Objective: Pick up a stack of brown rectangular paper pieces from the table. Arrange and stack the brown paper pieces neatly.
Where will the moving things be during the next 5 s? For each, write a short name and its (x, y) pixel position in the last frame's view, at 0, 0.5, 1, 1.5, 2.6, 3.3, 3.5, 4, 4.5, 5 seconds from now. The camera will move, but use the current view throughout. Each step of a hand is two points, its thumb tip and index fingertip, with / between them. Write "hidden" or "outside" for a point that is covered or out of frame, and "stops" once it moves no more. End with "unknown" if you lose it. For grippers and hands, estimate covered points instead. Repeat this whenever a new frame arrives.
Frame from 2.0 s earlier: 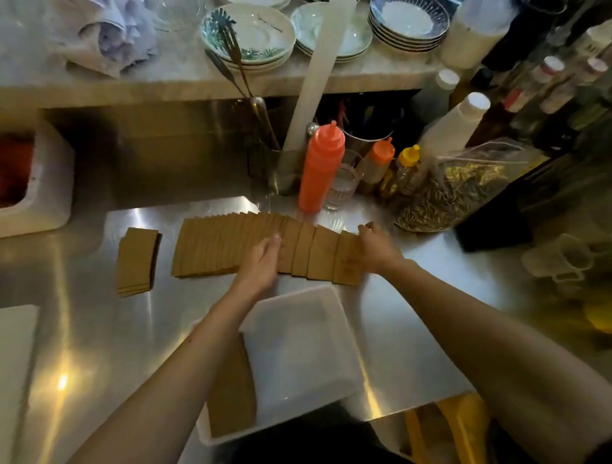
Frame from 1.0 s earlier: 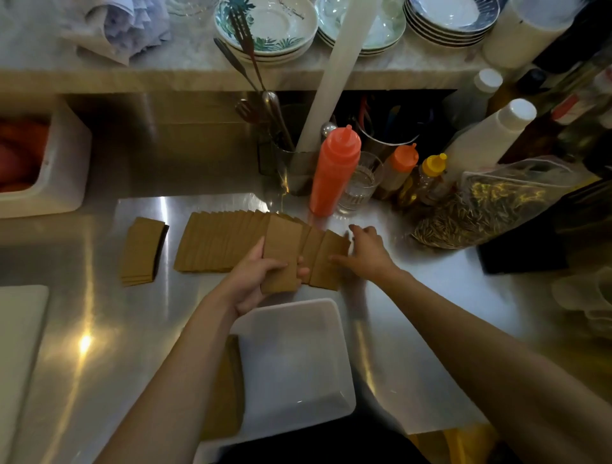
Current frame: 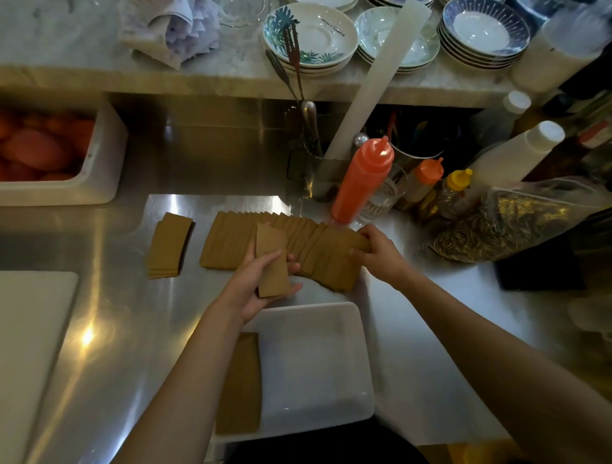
stack of brown paper sleeves: (273, 261) (282, 265) (274, 278) (247, 281) (239, 281) (242, 284) (243, 286) (262, 295) (309, 321) (307, 329)
brown paper sleeves: (342, 258) (323, 259) (281, 272) hidden hidden hidden hidden hidden hidden hidden
brown paper sleeves: hidden hidden hidden (324, 256) (322, 255) (322, 253) (318, 254) (303, 284) (333, 305) hidden
left hand: (282, 253)/(273, 230) (285, 235)/(298, 225) (273, 246)/(305, 257) (243, 244)/(260, 245) (233, 241)/(254, 241) (233, 243)/(257, 244) (231, 246)/(257, 246) (245, 248)/(283, 252) (305, 270)/(343, 280) (287, 281)/(329, 287)
right hand: (350, 249)/(355, 237) (328, 242)/(327, 232) (280, 251)/(285, 224) (329, 255)/(344, 231) (315, 252)/(337, 224) (334, 241)/(331, 225) (331, 236)/(329, 226) (310, 254)/(307, 244) (331, 276)/(327, 249) (340, 272)/(337, 252)

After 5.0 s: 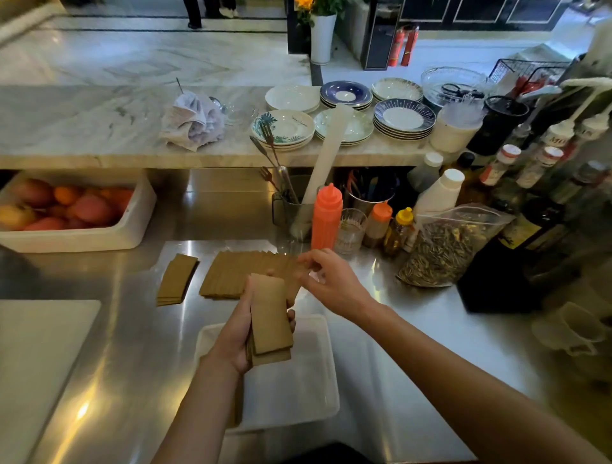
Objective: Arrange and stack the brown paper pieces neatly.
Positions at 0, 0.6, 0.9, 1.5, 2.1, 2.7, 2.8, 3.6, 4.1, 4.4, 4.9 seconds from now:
stack of brown paper sleeves: (271, 317) (210, 302) (201, 299) (205, 303) (202, 295) (195, 282) (201, 283) (211, 319) (189, 317) (179, 314) (178, 311)
brown paper sleeves: hidden (285, 277) (288, 278) (287, 278) (284, 277) (253, 258) (245, 259) (224, 308) hidden hidden hidden
left hand: (254, 276)/(290, 287) (198, 264)/(223, 278) (191, 260)/(216, 268) (194, 264)/(218, 271) (191, 258)/(215, 263) (187, 246)/(212, 254) (189, 247)/(214, 253) (199, 271)/(239, 283) (176, 274)/(205, 278) (167, 269)/(192, 281) (169, 269)/(192, 279)
right hand: (296, 273)/(295, 260) (280, 266)/(286, 257) (282, 280)/(298, 256) (283, 281)/(296, 256) (293, 274)/(298, 255) (259, 246)/(260, 239) (249, 246)/(250, 235) (221, 287)/(219, 255) (247, 269)/(259, 247) (271, 275)/(282, 258) (272, 283)/(296, 260)

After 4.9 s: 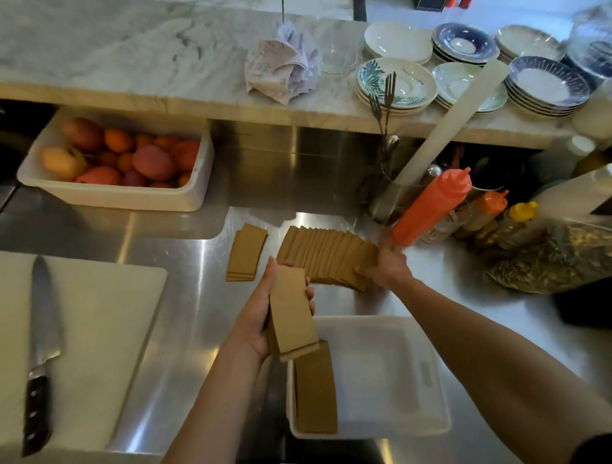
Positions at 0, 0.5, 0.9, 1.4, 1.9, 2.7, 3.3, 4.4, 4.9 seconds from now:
stack of brown paper sleeves: (292, 311) (289, 303) (287, 302) (286, 305) (296, 298) (300, 306) (274, 289) (269, 279) (264, 278)
brown paper sleeves: (358, 265) (361, 263) (356, 265) (362, 266) (345, 277) (306, 294) hidden hidden hidden
left hand: (277, 259)/(305, 274) (275, 253)/(294, 261) (272, 252)/(291, 259) (268, 256)/(294, 264) (280, 249)/(306, 254) (294, 256)/(323, 272) (257, 244)/(282, 248) (253, 239)/(274, 238) (247, 237)/(267, 236)
right hand: (354, 270)/(378, 245) (361, 263)/(376, 236) (357, 265)/(374, 237) (377, 256)/(376, 245) (353, 257)/(350, 236) (308, 265)/(309, 243) (352, 258)/(364, 235) (341, 258)/(361, 231) (341, 256)/(362, 235)

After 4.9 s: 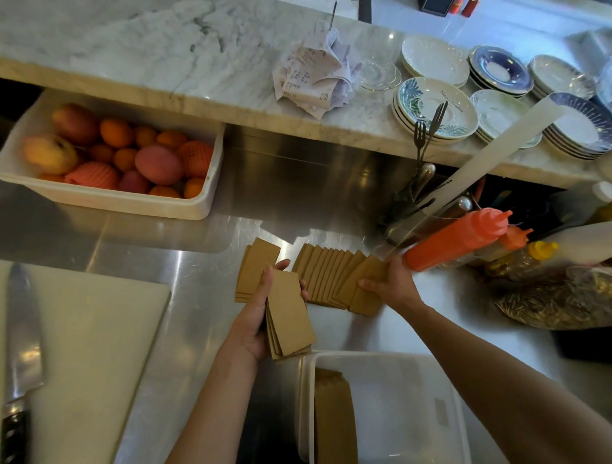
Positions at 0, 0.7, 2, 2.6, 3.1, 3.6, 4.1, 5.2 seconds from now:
stack of brown paper sleeves: (289, 313) (304, 349) (318, 370) (295, 355) (275, 319) (282, 312) (279, 319) (286, 320)
brown paper sleeves: (364, 286) (389, 318) hidden hidden hidden hidden hidden hidden
brown paper sleeves: hidden hidden hidden (356, 286) (356, 286) (356, 285) (352, 293) (370, 288)
left hand: (272, 267)/(292, 265) (288, 297)/(309, 291) (298, 322)/(336, 327) (273, 308)/(311, 311) (250, 280)/(292, 280) (261, 271)/(293, 277) (259, 281)/(285, 284) (268, 281)/(297, 284)
right hand: (359, 281)/(380, 260) (398, 294)/(397, 287) (347, 306)/(350, 274) (378, 284)/(387, 267) (360, 284)/(376, 261) (354, 283)/(373, 261) (361, 279)/(365, 263) (379, 269)/(379, 265)

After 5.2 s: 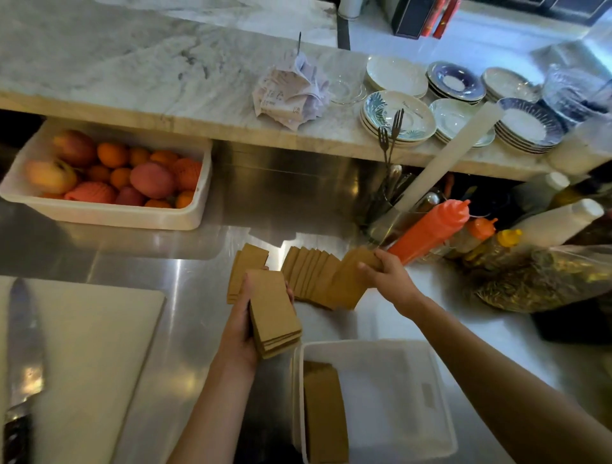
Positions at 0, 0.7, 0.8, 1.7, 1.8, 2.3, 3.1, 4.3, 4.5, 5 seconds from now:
stack of brown paper sleeves: (274, 311) (309, 336) (319, 347) (377, 398) (371, 395) (317, 378) (255, 342) (267, 346) (274, 341) (280, 341)
brown paper sleeves: (350, 278) (352, 330) (351, 342) hidden hidden hidden hidden hidden hidden hidden
brown paper sleeves: hidden hidden hidden hidden hidden (344, 293) (328, 284) (335, 285) (344, 290) (350, 309)
left hand: (254, 274)/(283, 279) (303, 294)/(328, 302) (317, 304)/(340, 308) (388, 392)/(373, 346) (380, 389)/(370, 346) (302, 355)/(312, 321) (237, 321)/(258, 300) (245, 326)/(270, 300) (255, 318)/(274, 298) (265, 311)/(285, 306)
right hand: (358, 261)/(359, 258) (346, 301)/(347, 282) (344, 309)/(346, 283) (370, 363)/(382, 345) (371, 351)/(377, 334) (358, 294)/(364, 271) (326, 286)/(340, 262) (343, 281)/(349, 264) (354, 282)/(355, 269) (361, 293)/(355, 271)

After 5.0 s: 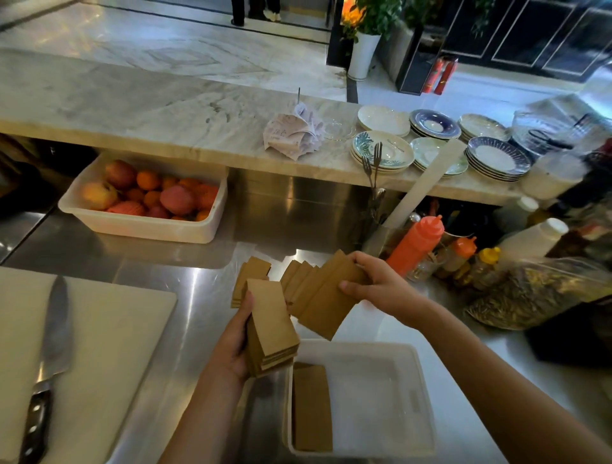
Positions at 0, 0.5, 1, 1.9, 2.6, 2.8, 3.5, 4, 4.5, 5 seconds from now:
stack of brown paper sleeves: (271, 323) (265, 328) (275, 314) (251, 301) (245, 295) (246, 296) (244, 297) (241, 301) (249, 309) (270, 365)
brown paper sleeves: (330, 296) (293, 302) (282, 299) hidden hidden hidden hidden hidden hidden hidden
brown paper sleeves: hidden hidden hidden (315, 289) (317, 293) (319, 291) (316, 293) (309, 289) (306, 292) (304, 340)
left hand: (258, 290)/(278, 299) (262, 290)/(287, 298) (276, 288)/(290, 291) (241, 288)/(261, 292) (237, 282)/(256, 290) (238, 282)/(259, 289) (236, 283)/(256, 290) (231, 287)/(252, 293) (243, 300)/(260, 298) (284, 356)/(296, 331)
right hand: (339, 281)/(336, 265) (295, 285)/(292, 258) (278, 277)/(281, 254) (321, 276)/(336, 261) (309, 295)/(330, 273) (313, 295)/(333, 270) (312, 293)/(330, 275) (324, 277)/(324, 275) (319, 273)/(319, 265) (306, 315)/(306, 295)

